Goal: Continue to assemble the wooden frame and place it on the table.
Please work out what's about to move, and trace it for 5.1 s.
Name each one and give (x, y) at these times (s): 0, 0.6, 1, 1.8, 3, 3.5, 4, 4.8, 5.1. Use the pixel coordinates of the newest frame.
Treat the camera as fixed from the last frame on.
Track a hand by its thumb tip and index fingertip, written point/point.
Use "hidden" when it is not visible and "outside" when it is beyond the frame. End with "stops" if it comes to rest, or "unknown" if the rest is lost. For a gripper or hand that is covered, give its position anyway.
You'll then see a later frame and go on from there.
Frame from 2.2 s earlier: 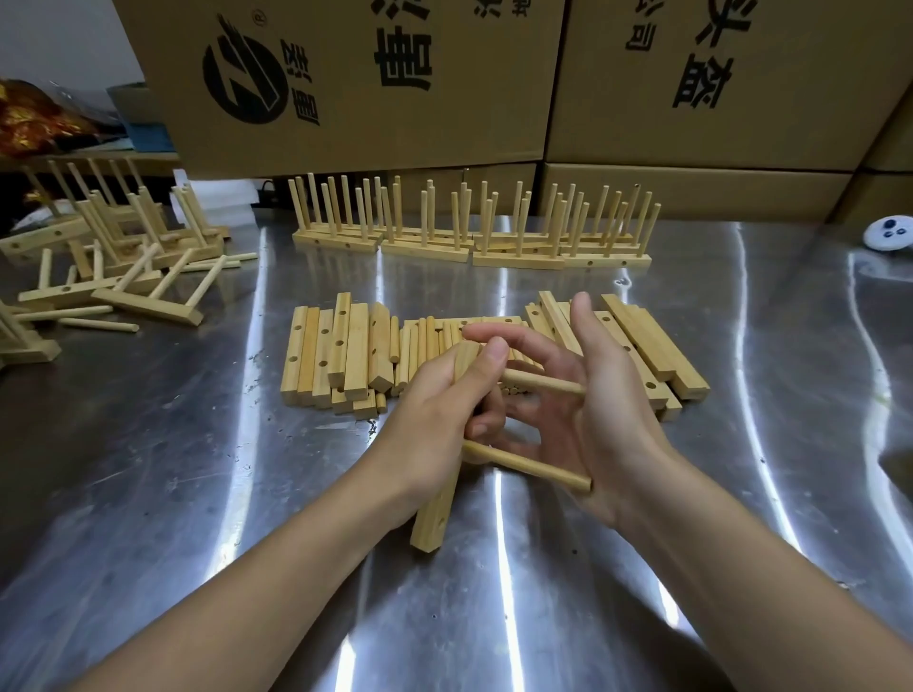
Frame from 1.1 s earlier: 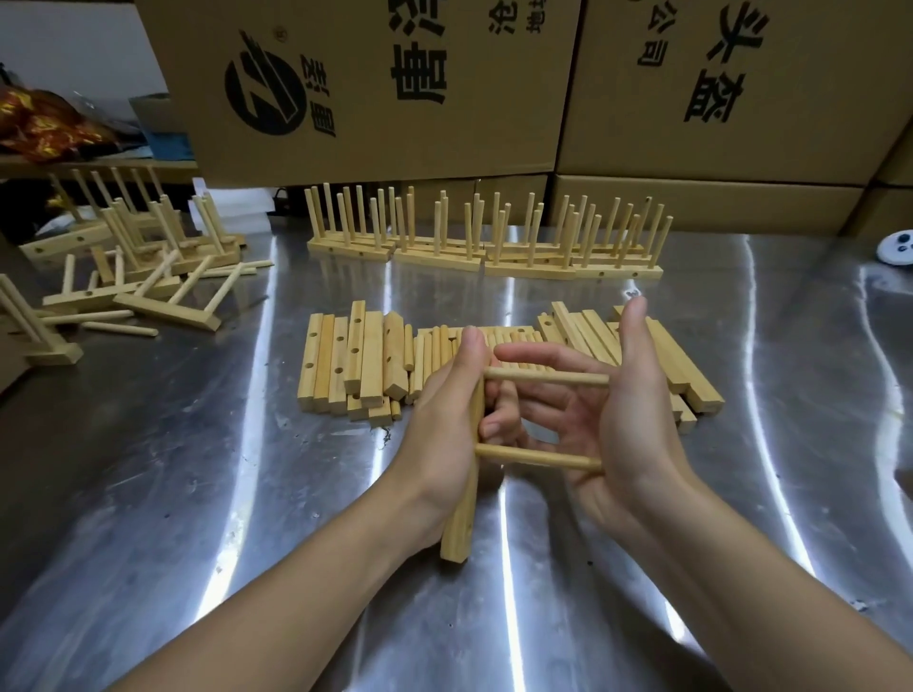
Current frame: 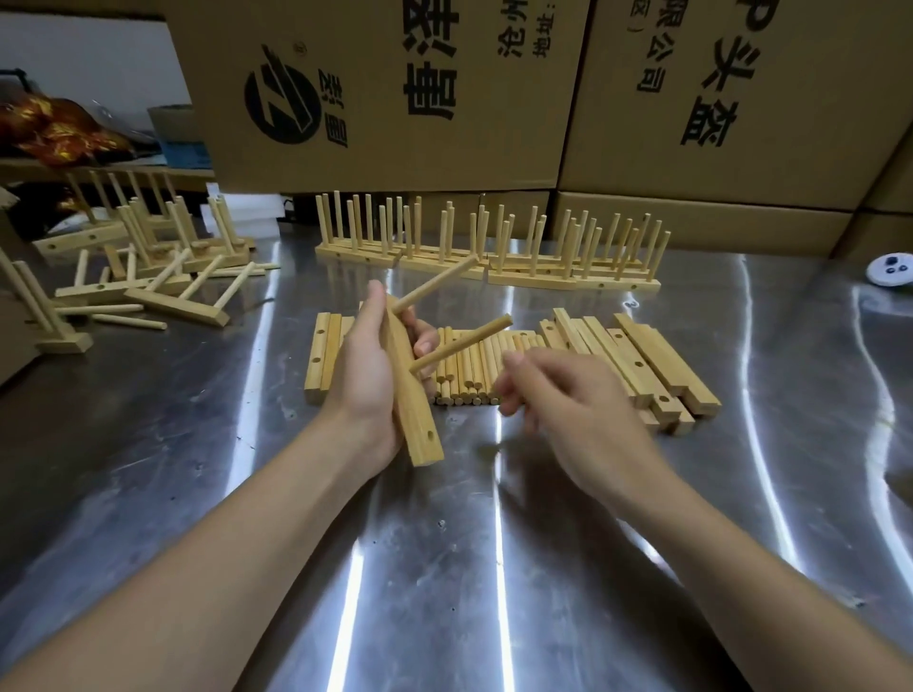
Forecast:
wooden base bar with pegs: (407, 378) (404, 379) (406, 378) (405, 378) (407, 381) (409, 382) (406, 384) (423, 358) (418, 361)
thin wooden dowel: hidden hidden hidden (545, 345) (518, 410) (492, 434) (479, 443) (491, 422) (486, 427)
left hand: (378, 279)/(416, 326) (374, 281)/(413, 327) (379, 281)/(417, 327) (373, 287)/(411, 330) (378, 288)/(414, 334) (379, 289)/(417, 336) (387, 282)/(416, 333) (425, 282)/(458, 336) (420, 285)/(451, 342)
right hand: (512, 350)/(504, 400) (542, 385)/(549, 360) (535, 397)/(533, 366) (597, 307)/(576, 315) (495, 379)/(479, 400) (464, 434)/(458, 435) (447, 445)/(449, 456) (450, 420)/(461, 438) (447, 422)/(451, 449)

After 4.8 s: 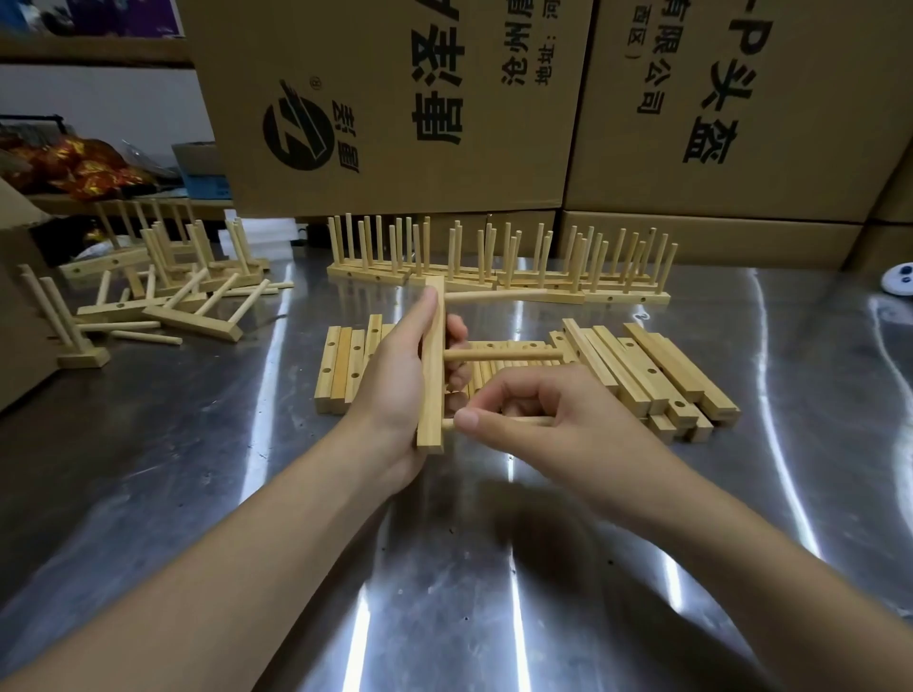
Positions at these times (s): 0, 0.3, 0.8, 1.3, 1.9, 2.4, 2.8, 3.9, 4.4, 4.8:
wooden base bar with pegs: (432, 361) (428, 364) (436, 361) (396, 348) (463, 373) (470, 381) (469, 371) (497, 405) (493, 394) (491, 397)
thin wooden dowel: (502, 421) (498, 426) (499, 437) (485, 374) (535, 465) (536, 475) (543, 464) (547, 511) (551, 497) (555, 496)
left hand: (434, 285)/(468, 338) (429, 288)/(461, 344) (431, 275)/(462, 338) (361, 280)/(406, 328) (466, 282)/(492, 356) (470, 293)/(496, 368) (470, 282)/(493, 358) (516, 317)/(520, 396) (510, 302)/(525, 383) (504, 303)/(523, 384)
right hand: (460, 418)/(472, 439) (457, 421)/(462, 450) (455, 414)/(465, 469) (463, 389)/(499, 347) (604, 344)/(491, 372) (582, 358)/(487, 381) (580, 334)/(484, 367) (647, 308)/(509, 345) (649, 298)/(520, 331) (636, 308)/(526, 337)

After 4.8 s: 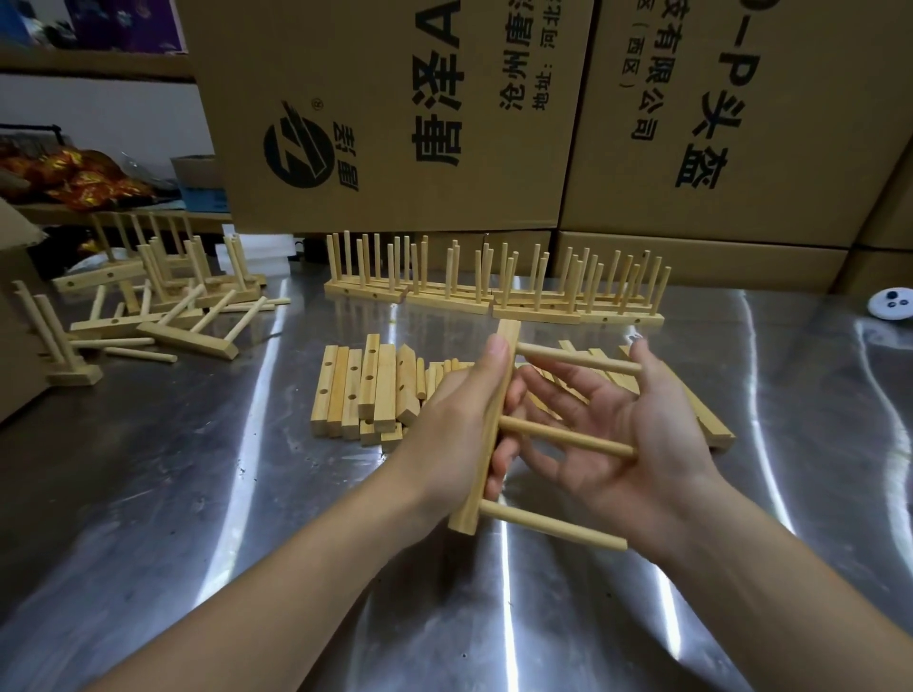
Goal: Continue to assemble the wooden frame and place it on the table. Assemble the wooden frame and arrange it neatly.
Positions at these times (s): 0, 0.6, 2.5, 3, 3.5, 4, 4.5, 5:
wooden base bar with pegs: (489, 424) (491, 425) hidden hidden (358, 301) stops
thin wooden dowel: (553, 526) (558, 526) hidden hidden (390, 273) stops
wooden bar with three holes: (369, 374) (369, 374) (369, 374) (369, 374) (369, 374) (369, 374) (369, 374) (363, 329)
right hand: (632, 337)/(524, 362) (610, 330)/(512, 361) unknown

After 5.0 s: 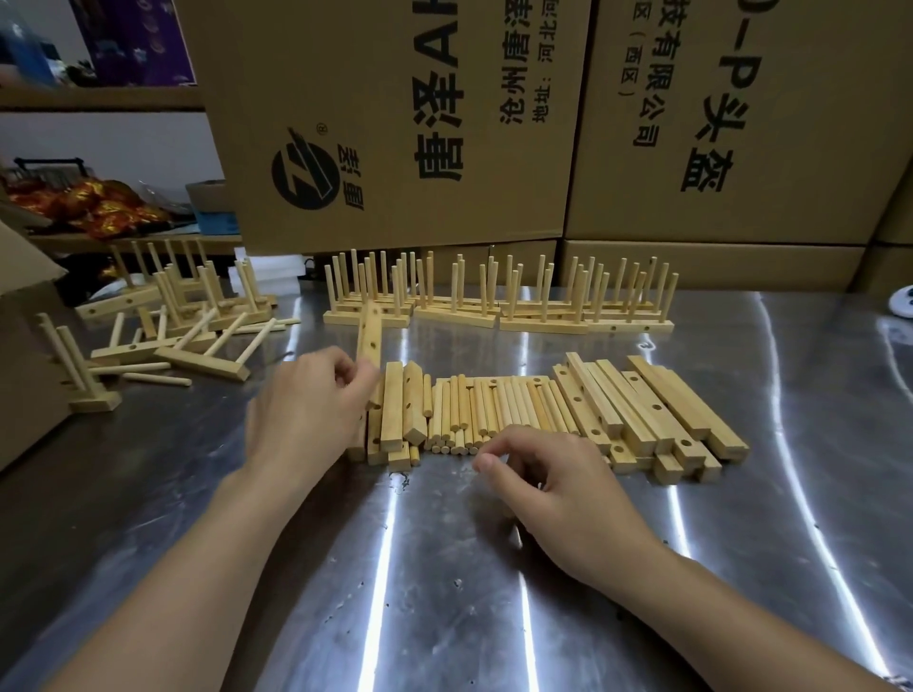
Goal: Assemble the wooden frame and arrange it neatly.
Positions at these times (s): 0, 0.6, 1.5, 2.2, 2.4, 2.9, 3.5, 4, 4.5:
wooden bar with three holes: (368, 350) (507, 421) (500, 461) (501, 481) stops
thin wooden dowel: hidden hidden hidden hidden hidden hidden hidden (580, 380) (535, 387)
left hand: (367, 354)/(364, 392) (460, 411)/(447, 434) (464, 466)/(468, 440) (465, 483)/(459, 467) (437, 393)/(431, 410) (350, 364)/(351, 401) (353, 364)/(353, 401) (353, 364)/(355, 402) (495, 405)/(476, 357)
right hand: (482, 455)/(475, 471) (558, 405)/(548, 399) (529, 481)/(533, 459) (536, 471)/(545, 480) (568, 419)/(566, 432) (585, 420)/(580, 408) (565, 444)/(567, 419) (577, 411)/(589, 406) (578, 391)/(577, 373)

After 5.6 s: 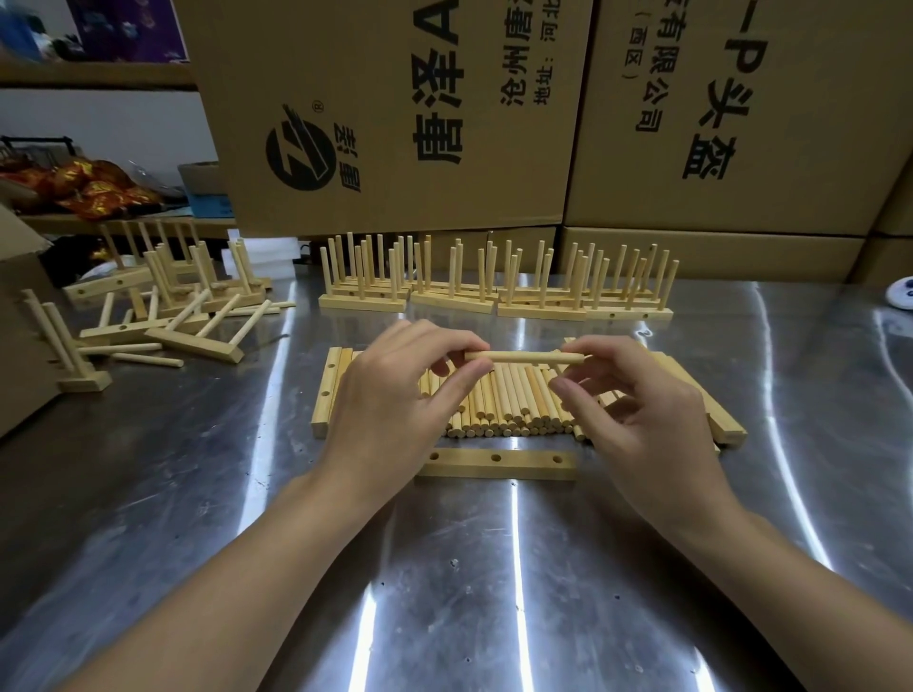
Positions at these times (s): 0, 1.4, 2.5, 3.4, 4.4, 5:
wooden bar with three holes: (495, 462) (496, 463) (503, 484) (509, 484) (510, 488) (515, 494)
thin wooden dowel: (525, 357) (535, 410) (507, 436) (516, 422) (510, 435) (504, 440)
left hand: (483, 364)/(482, 348) (492, 477)/(477, 449) (513, 493)/(503, 479) (518, 465)/(508, 465) (517, 501)/(497, 484) (513, 503)/(502, 483)
right hand: (561, 382)/(565, 350) (540, 400)/(533, 410) (506, 429)/(505, 439) (517, 406)/(500, 372) (495, 417)/(495, 406) (493, 428)/(489, 413)

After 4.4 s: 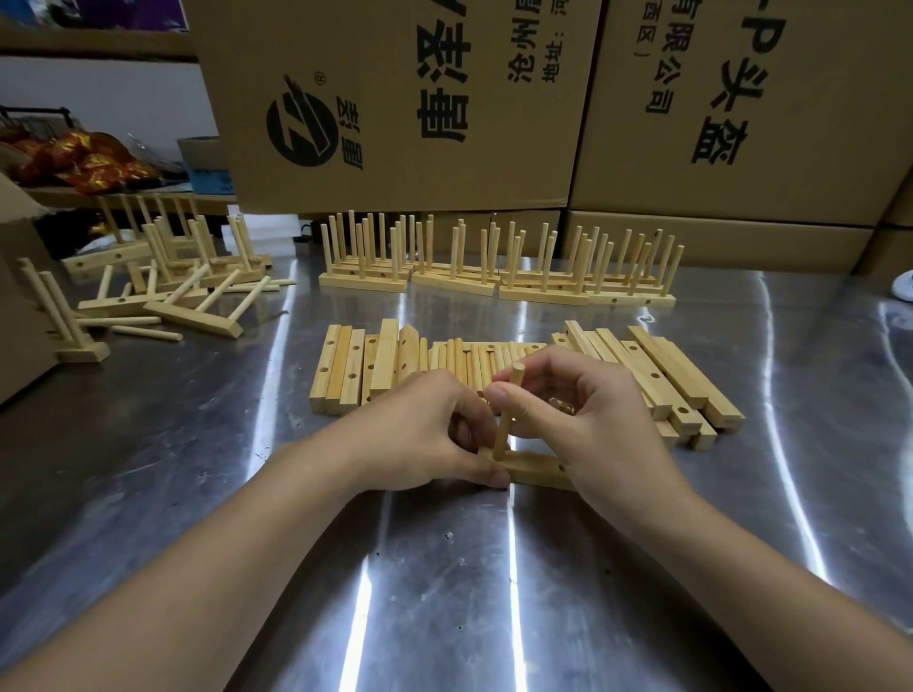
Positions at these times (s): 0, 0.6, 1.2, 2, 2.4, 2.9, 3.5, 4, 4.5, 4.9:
wooden bar with three holes: (506, 465) (511, 471) (511, 471) (520, 474) (531, 473) (496, 458) stops
thin wooden dowel: (508, 411) (502, 416) (501, 418) (501, 420) (493, 421) (432, 404) stops
thin wooden dowel: hidden hidden hidden hidden hidden hidden hidden (557, 303) (520, 304) (504, 322)
left hand: (513, 478)/(493, 462) (509, 480)/(498, 461) (512, 480)/(499, 460) (511, 481)/(497, 457) (503, 479)/(496, 455) (448, 471)/(436, 436) (447, 470)/(430, 446) (491, 405)/(466, 367) (465, 316)/(464, 294) (455, 304)/(467, 283)
right hand: (493, 394)/(494, 383) (491, 404)/(488, 390) (490, 402)/(495, 393) (487, 399)/(508, 407) (483, 400)/(497, 394) (589, 284)/(589, 332) (542, 411)/(543, 371) (612, 294)/(591, 299) (564, 312)/(560, 282) (541, 329)/(519, 340)

